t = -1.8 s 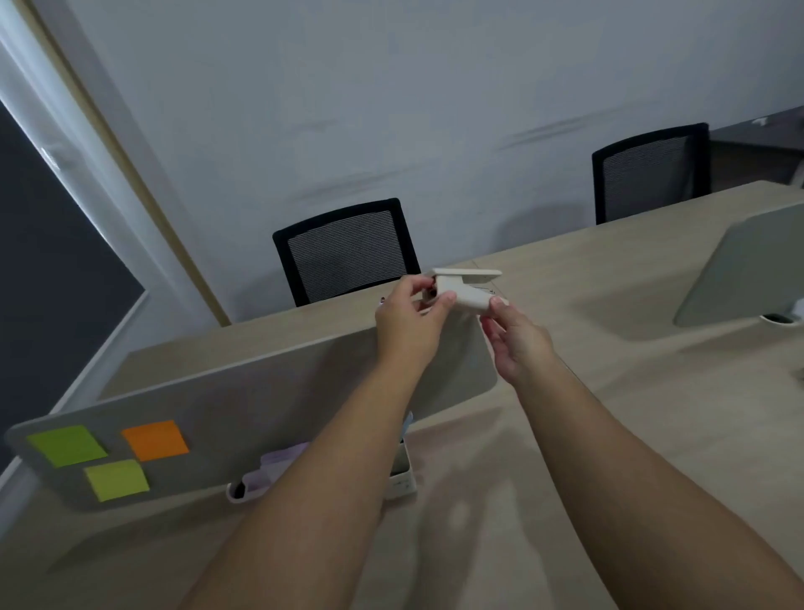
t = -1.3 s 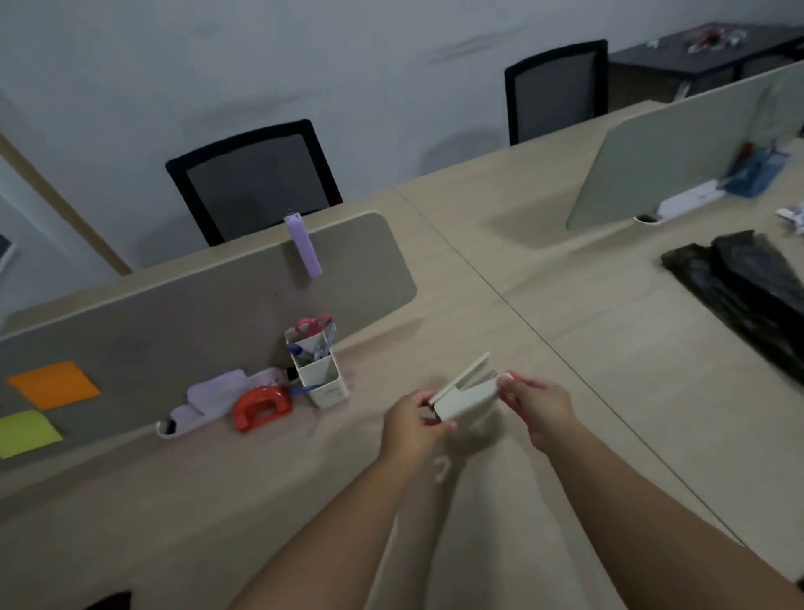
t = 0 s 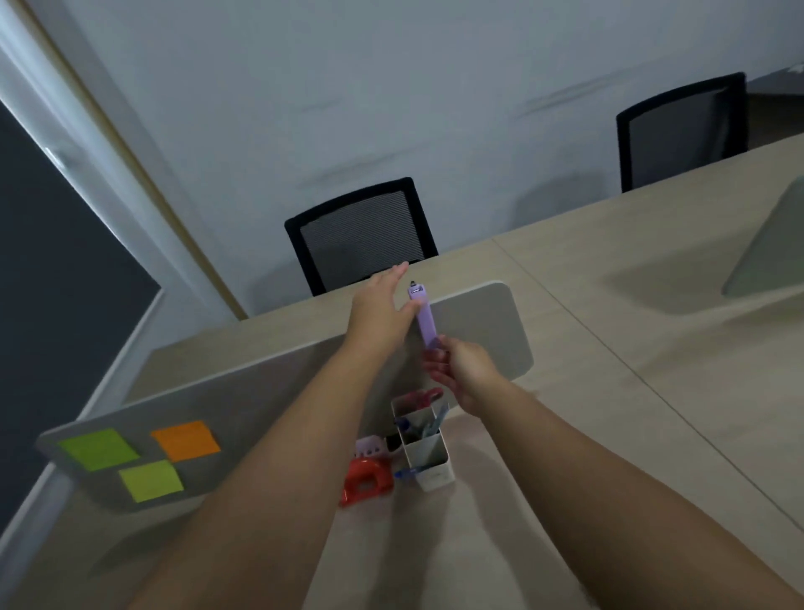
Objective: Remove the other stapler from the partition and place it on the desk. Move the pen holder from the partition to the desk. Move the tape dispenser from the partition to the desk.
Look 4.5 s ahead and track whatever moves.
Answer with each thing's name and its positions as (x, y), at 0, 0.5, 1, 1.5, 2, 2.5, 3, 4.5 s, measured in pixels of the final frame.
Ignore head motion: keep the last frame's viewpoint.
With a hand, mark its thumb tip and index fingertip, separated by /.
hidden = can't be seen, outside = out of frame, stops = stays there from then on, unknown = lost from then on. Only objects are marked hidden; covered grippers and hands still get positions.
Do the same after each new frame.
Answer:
purple stapler: (423, 314) (450, 300) (590, 461) (612, 516) (620, 517) stops
white pen holder with pens: (423, 443) (423, 443) (423, 443) (423, 443) (423, 443) (422, 442) (558, 421) (716, 487)
left hand: (418, 301)/(406, 266) (435, 324)/(430, 298) (584, 489)/(576, 467) (597, 544)/(599, 520) (426, 484)/(429, 479) (412, 458)/(419, 432) (552, 479)/(569, 436) (405, 543)/(395, 517)
right hand: (438, 345)/(431, 351) (478, 306)/(477, 297) (622, 465)/(618, 452) (652, 516)/(651, 508) (501, 463)/(495, 451) (441, 447)/(435, 452) (592, 434)/(584, 437) (478, 515)/(460, 516)

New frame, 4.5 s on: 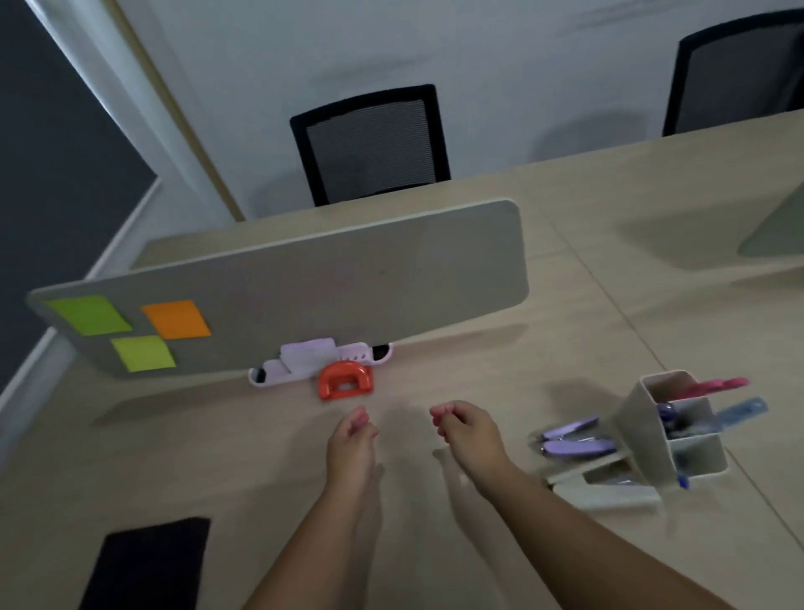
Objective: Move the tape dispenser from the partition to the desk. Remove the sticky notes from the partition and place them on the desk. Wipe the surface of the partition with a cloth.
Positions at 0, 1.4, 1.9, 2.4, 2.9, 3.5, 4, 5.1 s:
red tape dispenser: (345, 379) (534, 395) stops
pale lilac notepad: (308, 353) (308, 353) (308, 353) (307, 355) (335, 374) (490, 467) (488, 471) (478, 470)
black cloth: (148, 566) (148, 566) (148, 566) (148, 566) (148, 566) (148, 566) (148, 566) (188, 587)
left hand: (375, 435)/(369, 414) (510, 423)/(507, 394) (316, 393)/(309, 380) (288, 366)/(291, 359) (308, 378)/(306, 376) (457, 467)/(457, 467) (427, 479)/(428, 480) (123, 553)/(100, 533)
right hand: (446, 420)/(429, 418) (563, 395)/(563, 382) (377, 372)/(373, 360) (330, 358)/(330, 348) (360, 363)/(358, 360) (522, 450)/(520, 449) (506, 454)/(510, 458) (165, 560)/(168, 543)

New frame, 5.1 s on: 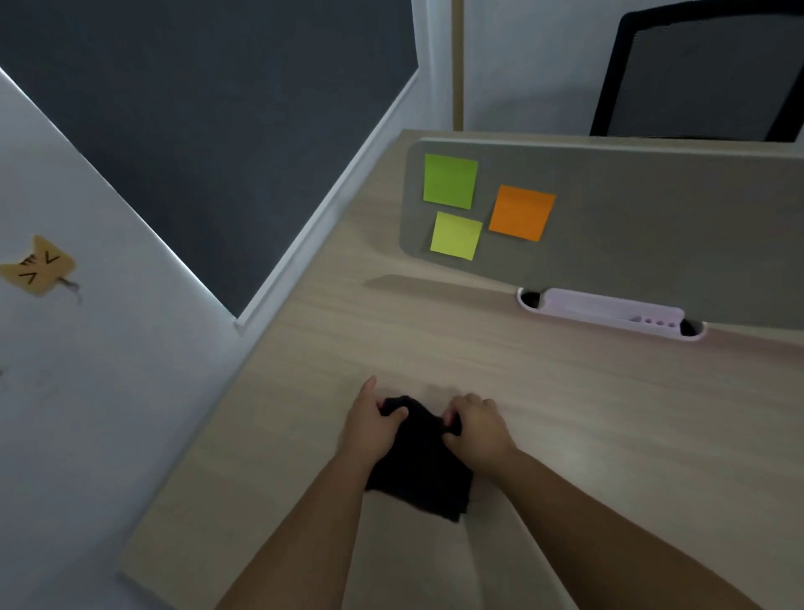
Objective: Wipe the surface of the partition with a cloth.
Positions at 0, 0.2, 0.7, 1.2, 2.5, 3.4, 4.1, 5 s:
black cloth: (421, 459) (440, 460) (626, 383) (614, 183) (803, 213) outside outside outside
left hand: (404, 409)/(379, 381) (439, 395)/(444, 384) (626, 277)/(626, 258) (546, 168)/(553, 131) (741, 192)/(747, 144) outside outside (711, 188)/(713, 142)
right hand: (446, 434)/(448, 421) (458, 454)/(448, 431) (664, 329)/(649, 335) (619, 192)/(605, 167) outside/(797, 184) outside outside outside

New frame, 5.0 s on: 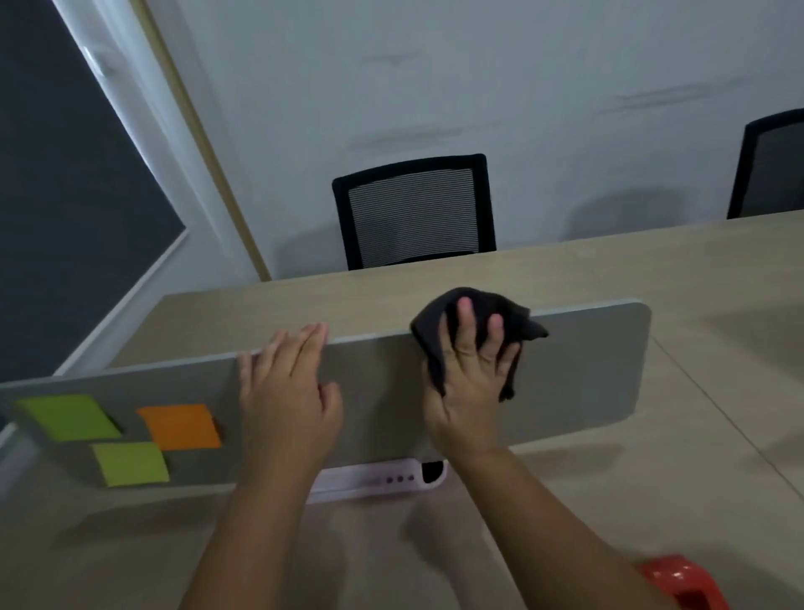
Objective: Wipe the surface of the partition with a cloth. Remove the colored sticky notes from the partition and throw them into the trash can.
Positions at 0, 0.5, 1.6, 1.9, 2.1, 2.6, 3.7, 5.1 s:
black cloth: (472, 337) (291, 381) (388, 540) outside outside outside outside outside
orange sticky note: (180, 426) (180, 426) (180, 426) (180, 426) (180, 426) (180, 426) (180, 426) (174, 450)
yellow sticky note: (131, 463) (131, 463) (131, 463) (131, 463) (131, 463) (131, 463) (131, 463) (95, 427)
left hand: (318, 384)/(320, 331) (115, 437)/(132, 369) outside outside outside outside (93, 573)/(96, 541) (67, 437)/(48, 449)
right hand: (425, 360)/(444, 308) (264, 415)/(225, 376) (352, 556)/(335, 553) outside outside outside (192, 518)/(214, 483) (183, 462)/(179, 474)

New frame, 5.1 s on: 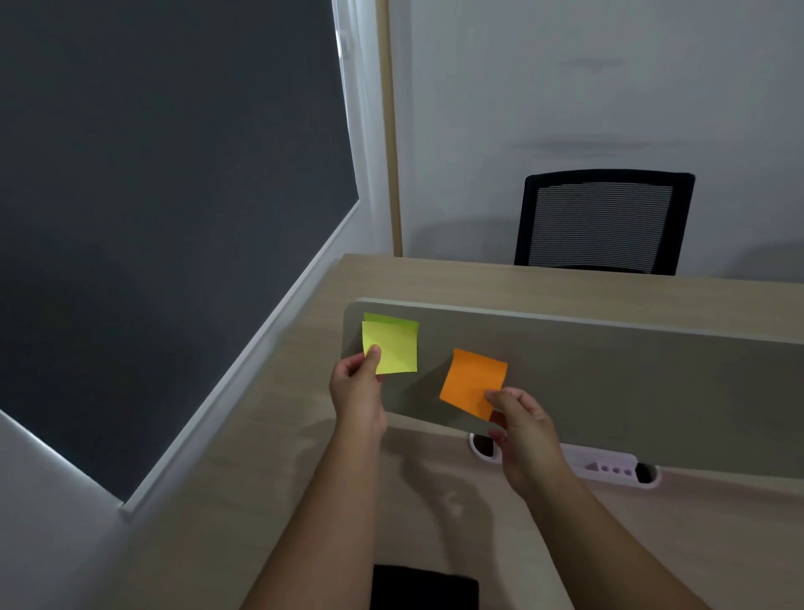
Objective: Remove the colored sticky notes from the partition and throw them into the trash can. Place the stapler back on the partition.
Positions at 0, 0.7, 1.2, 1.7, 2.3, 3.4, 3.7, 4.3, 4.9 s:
orange sticky note: (474, 384) (420, 427) (459, 546) outside outside outside outside hidden hidden
yellow sticky note: (391, 348) (385, 399) (430, 498) outside outside outside outside hidden hidden
green sticky note: (391, 319) (402, 372) (443, 474) outside outside outside outside hidden hidden
left hand: (378, 351)/(369, 356) (400, 427)/(396, 404) (424, 537)/(417, 538) outside unknown
right hand: (487, 395)/(499, 404) (434, 407)/(442, 414) (466, 523)/(499, 489) outside unknown

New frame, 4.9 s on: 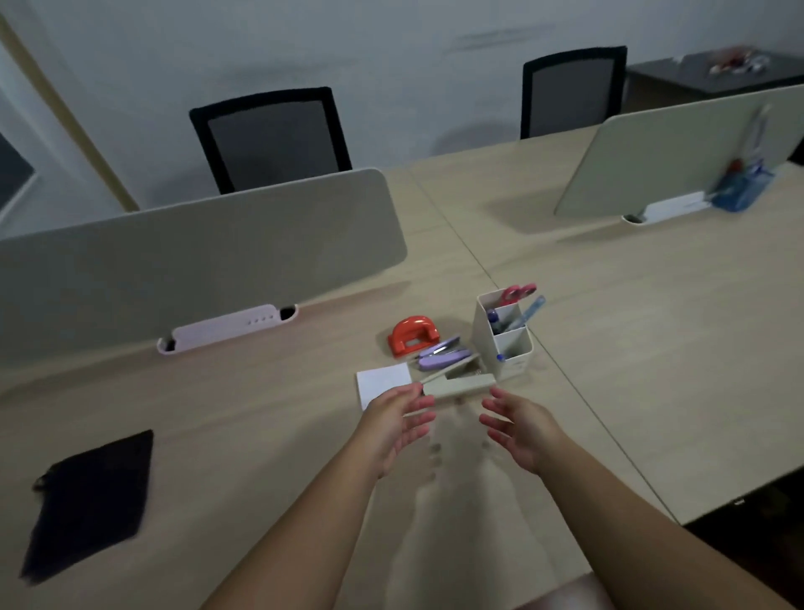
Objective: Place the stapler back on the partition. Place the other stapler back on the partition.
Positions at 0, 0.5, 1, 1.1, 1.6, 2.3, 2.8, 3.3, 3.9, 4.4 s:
beige stapler: (456, 381) (455, 380) (398, 319) (369, 259) (336, 166) (336, 185) stops
purple stapler: (441, 355) (441, 355) (441, 355) hidden hidden hidden (432, 359) (438, 359) (291, 176) (306, 197)
left hand: (419, 391)/(426, 389) (441, 402)/(428, 367) (399, 324)/(385, 291) (372, 262)/(355, 225) (337, 144)/(324, 102) (337, 165)/(319, 131) (413, 357)/(420, 352) (423, 362)/(430, 343) (275, 166)/(274, 130) (296, 178)/(291, 142)
right hand: (496, 401)/(488, 392) (493, 402)/(489, 382) (417, 346)/(406, 329) (387, 288)/(382, 274) (341, 200)/(334, 191) (358, 228)/(350, 228) (431, 364)/(442, 341) (443, 357)/(445, 342) (300, 208)/(299, 180) (308, 221)/(307, 199)

